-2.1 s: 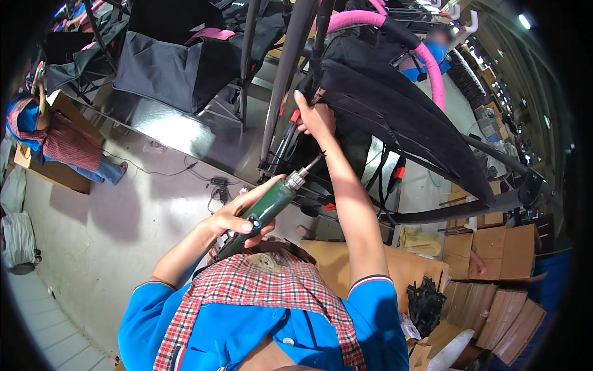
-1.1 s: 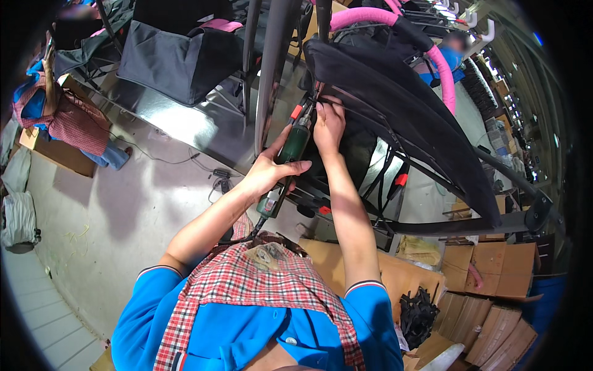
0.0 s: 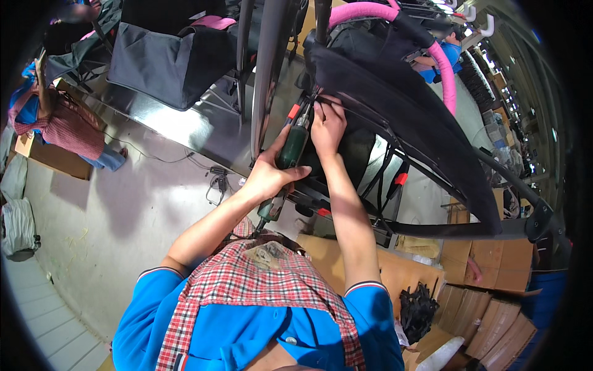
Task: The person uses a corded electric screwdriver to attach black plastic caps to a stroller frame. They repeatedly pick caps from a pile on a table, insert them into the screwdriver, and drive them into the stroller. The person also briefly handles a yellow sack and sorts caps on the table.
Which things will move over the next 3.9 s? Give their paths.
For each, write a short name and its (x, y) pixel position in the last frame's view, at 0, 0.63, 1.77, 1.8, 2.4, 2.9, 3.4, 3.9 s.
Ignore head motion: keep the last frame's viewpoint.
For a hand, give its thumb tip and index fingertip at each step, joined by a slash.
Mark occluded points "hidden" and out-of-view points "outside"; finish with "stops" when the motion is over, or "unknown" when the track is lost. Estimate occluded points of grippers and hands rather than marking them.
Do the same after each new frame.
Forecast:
green corded electric screwdriver: (289, 156) (273, 156) (349, 259) (350, 258) (338, 247) (338, 226) (332, 217) (374, 194)
small black plastic cap: hidden hidden (395, 244) (397, 244) (392, 246) (403, 206) (388, 183) (406, 161)
left hand: (307, 174)/(289, 129) (263, 149)/(288, 148) (345, 283)/(366, 243) (343, 284)/(367, 243) (326, 273)/(366, 233) (323, 253)/(356, 206) (335, 245)/(343, 190) (387, 216)/(383, 171)
right hand: (317, 104)/(318, 100) (324, 145)/(326, 140) (400, 245)/(395, 248) (403, 241)/(397, 244) (401, 240)/(394, 243) (417, 179)/(420, 173) (408, 163)/(416, 158) (398, 152)/(406, 145)

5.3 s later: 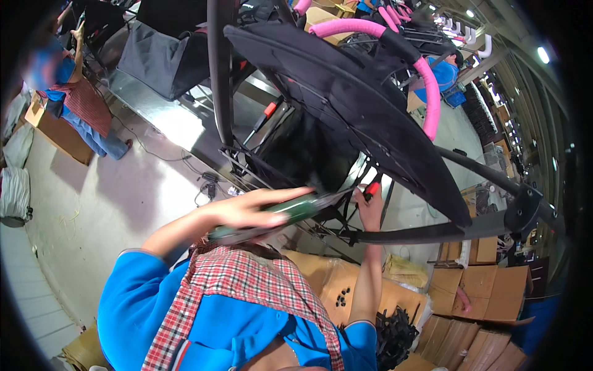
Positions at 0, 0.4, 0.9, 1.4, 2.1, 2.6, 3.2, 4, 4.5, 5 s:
green corded electric screwdriver: (283, 212) (214, 139) (245, 135) (253, 188) (282, 327) (241, 294) (170, 177) (173, 113) (195, 81) (204, 79)
black stroller with pink bar: (338, 130) (335, 124) (343, 136) (317, 167) (317, 167) (317, 167) (328, 169) (229, 40) (233, 41) (242, 46)
small black plastic cap: hidden hidden hidden hidden (367, 310) (342, 286) (265, 173) (251, 45) outside outside
left hand: (285, 227)/(306, 186) (247, 113)/(252, 111) (279, 108)/(281, 125) (186, 182)/(191, 186) (257, 352)/(320, 306) (218, 329)/(285, 270) (131, 204)/(203, 153) (137, 138)/(215, 86) (165, 117)/(243, 49) (169, 100)/(258, 51)
right hand: (357, 191)/(370, 177) (382, 180)/(372, 179) (383, 187)/(377, 189) (358, 286)/(362, 283) (372, 311)/(371, 308) (347, 288)/(347, 282) (361, 198)/(383, 200) (298, 18)/outside (325, 16)/outside (339, 33)/outside

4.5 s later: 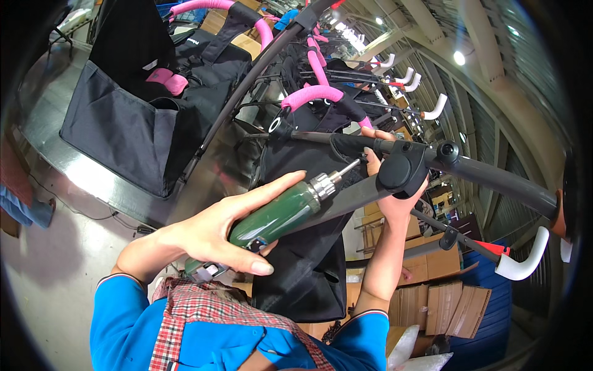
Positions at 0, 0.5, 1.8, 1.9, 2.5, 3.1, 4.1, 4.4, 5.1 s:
green corded electric screwdriver: (269, 220) (294, 226) (150, 309) (151, 308) (176, 260) (218, 229) (231, 201) (241, 201) (218, 201)
black stroller with pink bar: (310, 181) (313, 184) (237, 146) (218, 137) (95, 81) stops
black stroller with pink bar: hidden hidden hidden hidden (322, 102) (334, 97) (352, 190) (338, 190) (326, 218)
left hand: (271, 272)/(297, 174) (306, 268)/(317, 183) (149, 305)/(132, 288) (151, 304)/(135, 287) (185, 265)/(173, 246) (227, 227)/(210, 221) (261, 174)/(258, 168) (278, 173)/(262, 188) (251, 191)/(247, 192)
right hand: (366, 150)/(376, 131) (368, 162)/(375, 136) (269, 175)/(256, 170) (248, 169)/(246, 160) (198, 176)/(204, 157) (357, 126)/(354, 131) (275, 198)/(279, 190) (384, 230)/(378, 224) (333, 217)/(327, 215)

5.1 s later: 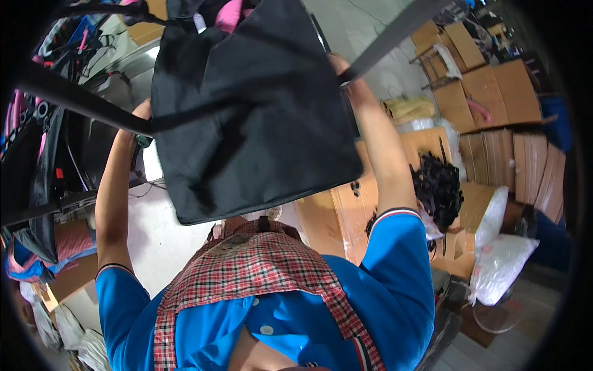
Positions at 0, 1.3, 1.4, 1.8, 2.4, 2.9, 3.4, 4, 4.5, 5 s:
green corded electric screwdriver: (144, 137) (113, 241) (118, 233) (122, 203) (122, 186) (118, 174) (119, 175) (104, 182) (81, 177) (74, 179)
black stroller with pink bar: (246, 70) (229, 69) (229, 69) (229, 69) (229, 69) (229, 69) (229, 69) (253, 79) (289, 75) (160, 36)
small black plastic cap: hidden hidden hidden (194, 97) (185, 85) (179, 76) (188, 78) (136, 76) (79, 73) (65, 83)
left hand: (167, 100)/(176, 100) (102, 266)/(97, 198) (111, 274)/(114, 182) (126, 256)/(141, 150) (105, 231)/(152, 135) (108, 226)/(143, 126) (110, 223)/(143, 125) (101, 239)/(116, 132) (76, 228)/(85, 124) (72, 224)/(78, 128)
right hand: (314, 56)/(308, 58) (387, 130)/(386, 136) (396, 112)/(397, 118) (177, 73)/(200, 88) (132, 116)/(154, 110) (164, 55)/(186, 70) (169, 61)/(195, 66) (188, 152)/(195, 131) (309, 72)/(329, 61) unknown

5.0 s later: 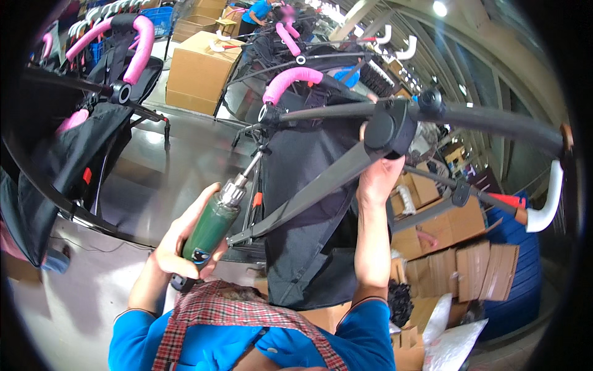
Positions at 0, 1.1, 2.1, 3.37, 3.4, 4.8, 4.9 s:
green corded electric screwdriver: (209, 232) (280, 203) (331, 319) (356, 330) (357, 330) (321, 307) (303, 301)
black stroller with pink bar: (315, 172) (320, 170) (316, 211) stops
small black plastic cap: (264, 148) (355, 124) hidden hidden hidden hidden hidden
left hand: (200, 276)/(214, 183) (296, 251)/(299, 150) (320, 354)/(338, 295) (365, 342)/(357, 320) (366, 341)/(357, 321) (328, 342)/(334, 265) (307, 342)/(317, 256)
right hand: (363, 129)/(377, 101) (363, 122)/(361, 99) (380, 276)/(381, 271) (370, 320)/(367, 317) (369, 321)/(366, 318) (375, 249)/(385, 236) (371, 255)/(380, 236)

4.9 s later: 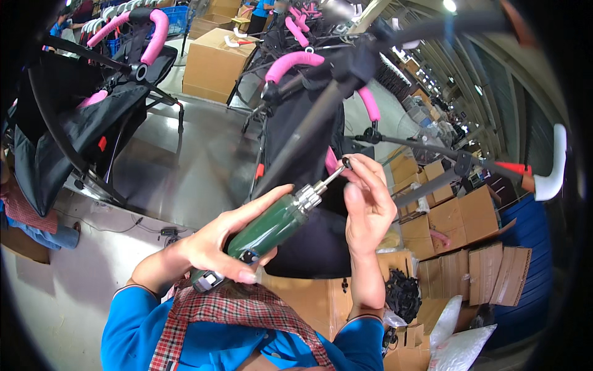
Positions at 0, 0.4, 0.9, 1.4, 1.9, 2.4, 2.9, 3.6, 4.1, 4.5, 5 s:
green corded electric screwdriver: (262, 233) (235, 161) (260, 149) (270, 152) (205, 249) (199, 241) (194, 234) (226, 218) (240, 215) (213, 211) (216, 182)
black stroller with pink bar: (310, 162) (317, 149) (316, 141) (320, 146) (309, 168) (212, 138) (122, 107) stops
black stroller with pink bar: (313, 48) (313, 48) (313, 48) (313, 48) (313, 48) (313, 48) (313, 48) (332, 52) (346, 54) (325, 110) (306, 139)
small black plastic cap: (347, 162) (297, 85) (308, 83) (315, 84) hidden hidden hidden hidden hidden hidden hidden
left hand: (259, 282)/(286, 189) (232, 194)/(255, 123) (273, 177)/(273, 115) (276, 169)/(283, 120) (214, 226)/(205, 213) (205, 266)/(201, 260) (198, 236)/(192, 225) (232, 210)/(221, 213) (246, 207)/(238, 208) (222, 206)/(215, 196) (247, 145)/(244, 157)
right hand: (346, 186)/(352, 160) (317, 87)/(319, 71) (320, 88)/(315, 70) (322, 93)/(321, 71) (397, 177)/(387, 172) (245, 149)/(247, 142) (180, 158)/(178, 154) (351, 75)/(362, 79) (339, 82)/(337, 95) (263, 115)/(270, 134) (429, 209)/(423, 201)

